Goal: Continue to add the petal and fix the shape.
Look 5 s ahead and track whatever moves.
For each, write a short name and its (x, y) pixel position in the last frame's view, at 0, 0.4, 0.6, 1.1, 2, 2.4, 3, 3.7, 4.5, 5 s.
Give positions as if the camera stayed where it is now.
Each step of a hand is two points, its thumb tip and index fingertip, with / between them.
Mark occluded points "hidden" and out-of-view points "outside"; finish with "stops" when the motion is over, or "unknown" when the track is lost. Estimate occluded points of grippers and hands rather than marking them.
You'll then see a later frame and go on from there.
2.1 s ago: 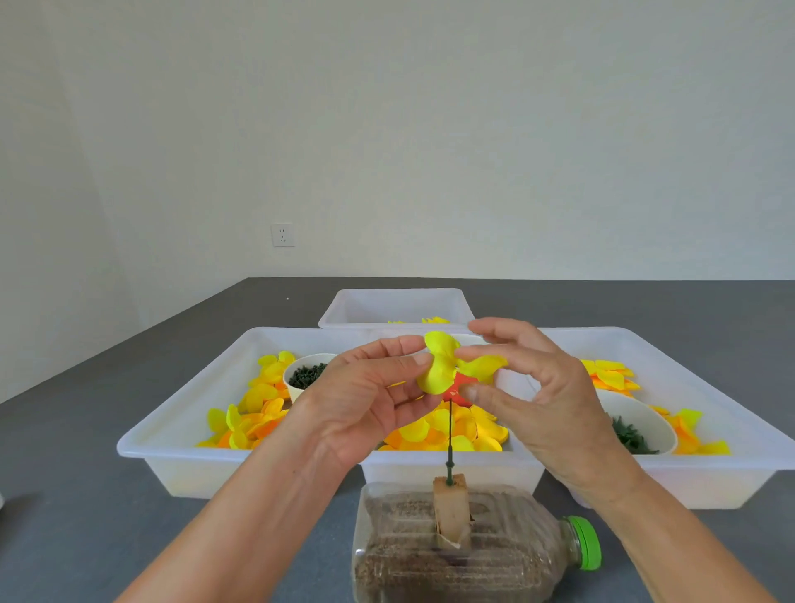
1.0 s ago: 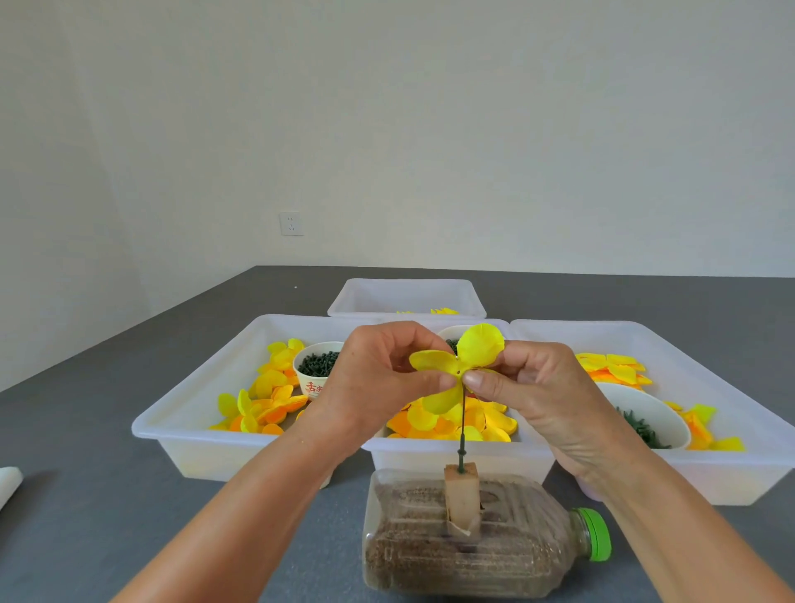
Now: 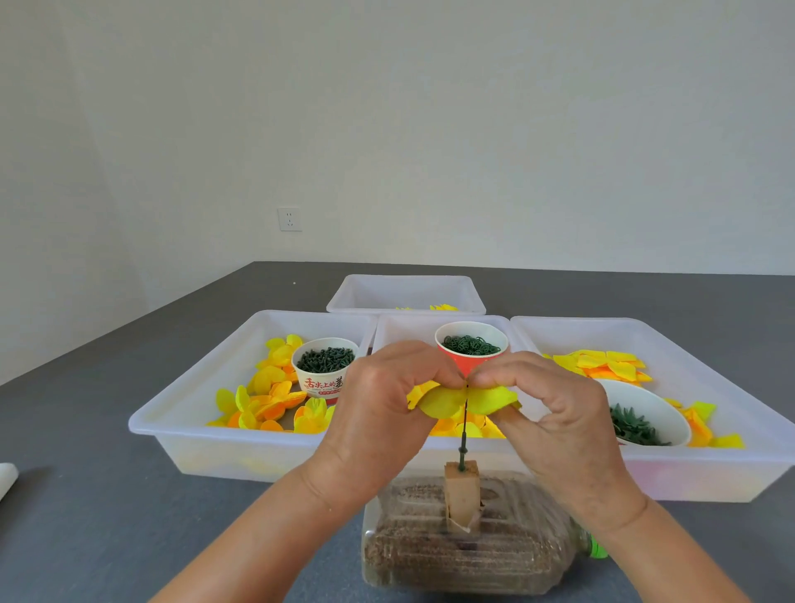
small yellow fabric petal: (465, 397) (466, 400) (464, 395) (463, 412) (463, 458) (462, 462) (464, 468) (463, 481) stops
left hand: (454, 389)/(464, 380) (457, 388)/(459, 384) (443, 390)/(464, 373) (444, 408)/(458, 393) (452, 440)/(455, 447) (422, 444)/(444, 448) (420, 442)/(440, 434) (466, 453)/(464, 451) (416, 358)/(438, 356) (422, 362)/(440, 365)
right hand: (479, 397)/(468, 384) (487, 395)/(474, 379) (473, 392)/(467, 381) (477, 408)/(469, 404) (486, 433)/(471, 443) (484, 448)/(474, 457) (501, 437)/(491, 442) (464, 459)/(468, 456) (474, 337)/(469, 333) (470, 344)/(473, 344)

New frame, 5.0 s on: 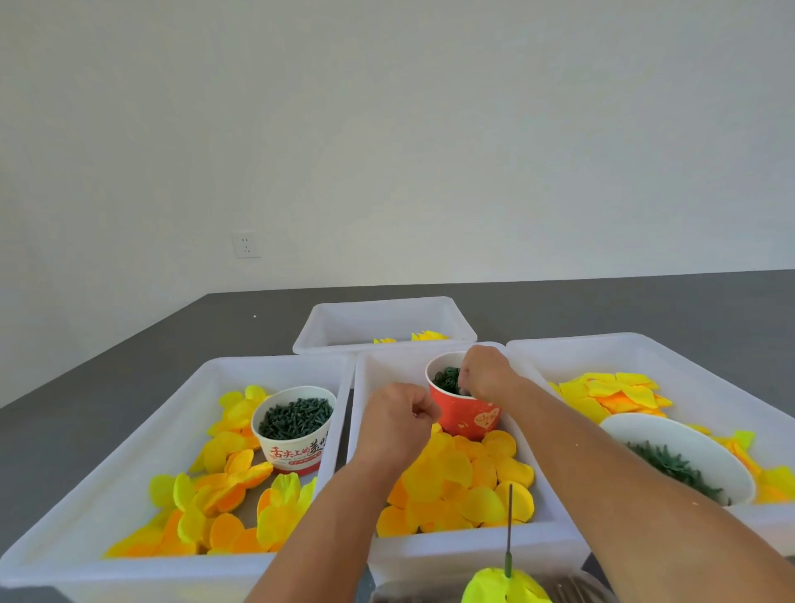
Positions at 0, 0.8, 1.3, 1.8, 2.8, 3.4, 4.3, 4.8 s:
green plastic spacer cap: hidden (462, 356) (465, 364) (469, 374) (524, 416) (513, 505) (511, 521) (507, 556)
left hand: (417, 414)/(439, 416) (414, 416)/(436, 417) (412, 418)/(435, 421) (429, 398)/(444, 389) (500, 432)/(499, 405) (534, 553)/(533, 542) (539, 541)/(521, 548) (491, 530)/(499, 558)
right hand: (466, 379)/(468, 377) (462, 354)/(460, 357) (468, 366)/(472, 363) (471, 373)/(474, 364) (533, 432)/(515, 403) (520, 542)/(501, 493) (494, 552)/(495, 521) (496, 600)/(495, 559)

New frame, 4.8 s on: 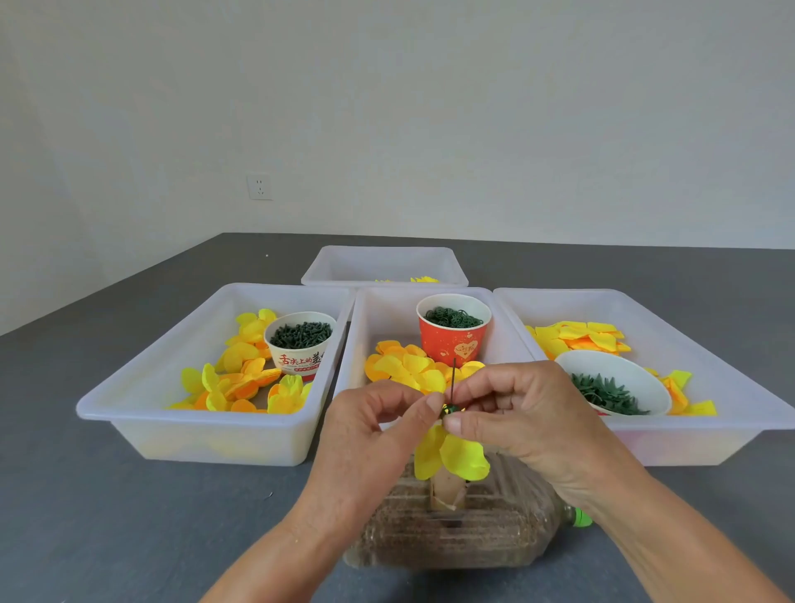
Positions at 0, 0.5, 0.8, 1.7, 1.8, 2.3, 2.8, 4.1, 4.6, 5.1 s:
green plastic spacer cap: (448, 409) (446, 416) (445, 418) (446, 427) (446, 428) (445, 415) (449, 431) stops
left hand: (441, 395)/(445, 416) (440, 403)/(439, 418) (442, 407)/(443, 416) (443, 420)/(449, 426) (444, 421)/(448, 426) (433, 405)/(443, 405) (431, 401)/(440, 402) (453, 411)/(459, 407) (462, 422)/(454, 421) (462, 435)/(456, 422)
right hand: (437, 436)/(439, 410) (438, 430)/(440, 415) (437, 430)/(440, 419) (439, 424)/(441, 430) (439, 424)/(440, 431) (431, 426)/(437, 425) (457, 415)/(443, 411) (461, 404)/(456, 397) (472, 399)/(472, 404) (437, 370)/(436, 357)

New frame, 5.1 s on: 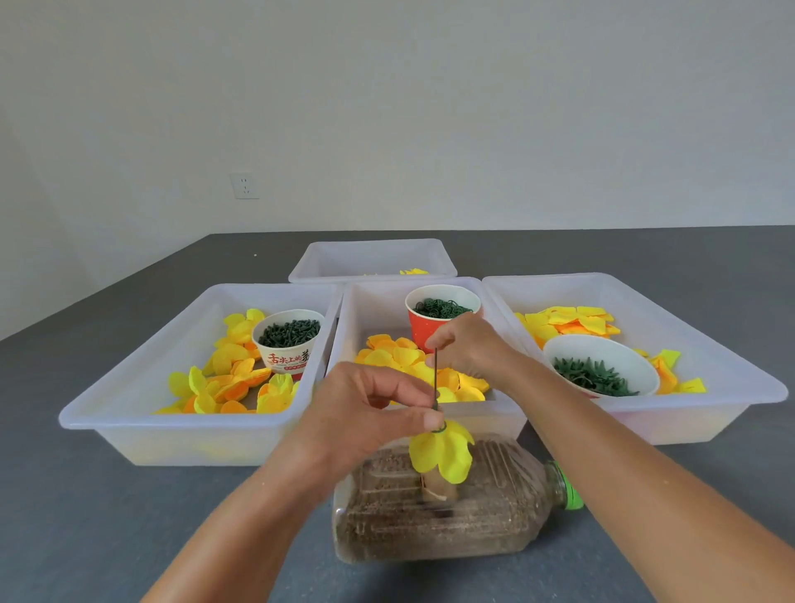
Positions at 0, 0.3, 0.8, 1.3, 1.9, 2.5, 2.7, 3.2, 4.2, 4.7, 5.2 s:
large yellow fabric petal: hidden hidden (408, 344) (423, 332) (436, 326) (432, 362) (434, 355) (440, 367) (424, 344) (430, 354) (437, 359)
left hand: (447, 424)/(441, 412) (386, 359)/(400, 347) (398, 336)/(357, 306) (412, 334)/(407, 332) (412, 327)/(419, 325) (405, 353)/(424, 338) (400, 354)/(423, 313) (399, 349)/(410, 346) (435, 358)/(438, 358) (439, 366)/(440, 358) (406, 366)/(397, 323)
right hand: (426, 361)/(425, 349) (419, 377)/(434, 364) (428, 339)/(432, 336) (424, 333)/(427, 321) (440, 331)/(431, 324) (445, 356)/(424, 343) (449, 353)/(434, 339) (450, 349)/(435, 340) (428, 356)/(420, 348) (435, 360)/(424, 348) (465, 352)/(439, 339)

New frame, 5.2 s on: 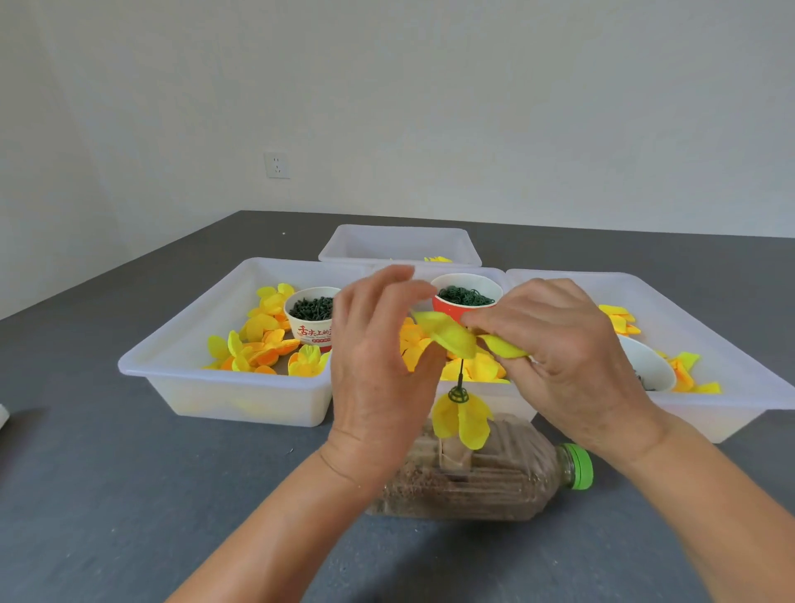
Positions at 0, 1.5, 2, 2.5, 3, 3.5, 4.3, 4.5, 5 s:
large yellow fabric petal: (467, 336) (461, 407) (461, 409) stops
left hand: (437, 340)/(433, 300) (428, 373)/(443, 379) (434, 379)/(445, 381) (455, 379)/(458, 366) (466, 386)/(466, 386) (440, 377)/(457, 369) (480, 388)/(473, 385) (477, 387)/(468, 389) (475, 387)/(466, 389)
right hand: (493, 332)/(470, 318) (488, 387)/(469, 386) (519, 407)/(469, 382) (490, 369)/(472, 354) (466, 389)/(464, 386) (466, 372)/(455, 372) (493, 349)/(487, 337) (483, 346)/(481, 342) (475, 366)/(483, 358)

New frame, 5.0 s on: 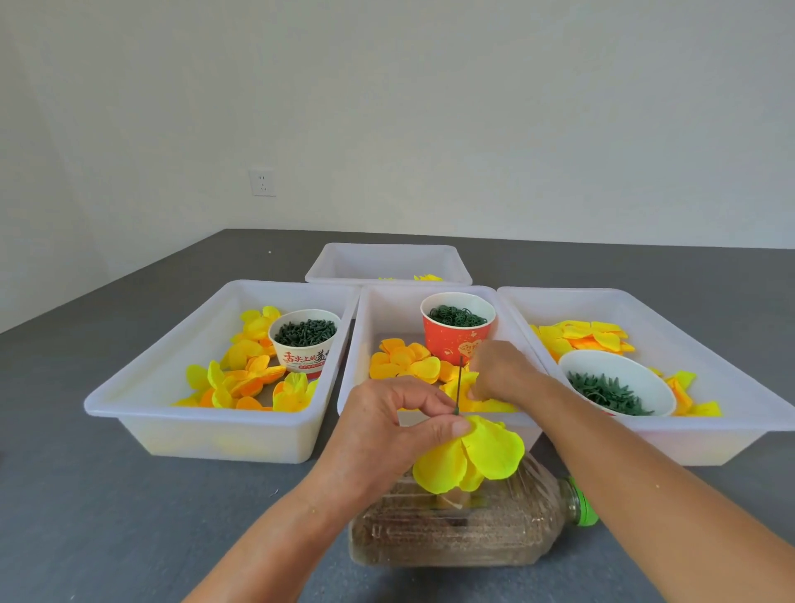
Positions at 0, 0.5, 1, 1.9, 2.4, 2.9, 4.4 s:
large yellow fabric petal: (476, 392) (460, 344) (451, 345) (473, 343) (468, 378) (468, 387) (466, 443)
left hand: (473, 425)/(463, 426) (429, 348)/(430, 354) (431, 343)/(424, 337) (451, 337)/(453, 321) (450, 369)/(469, 349) (438, 377)/(448, 351) (436, 409)/(444, 414)
right hand: (470, 390)/(477, 383) (462, 334)/(470, 333) (449, 334)/(450, 330) (472, 354)/(474, 337) (466, 368)/(467, 353) (465, 375)/(466, 365) (479, 412)/(463, 408)

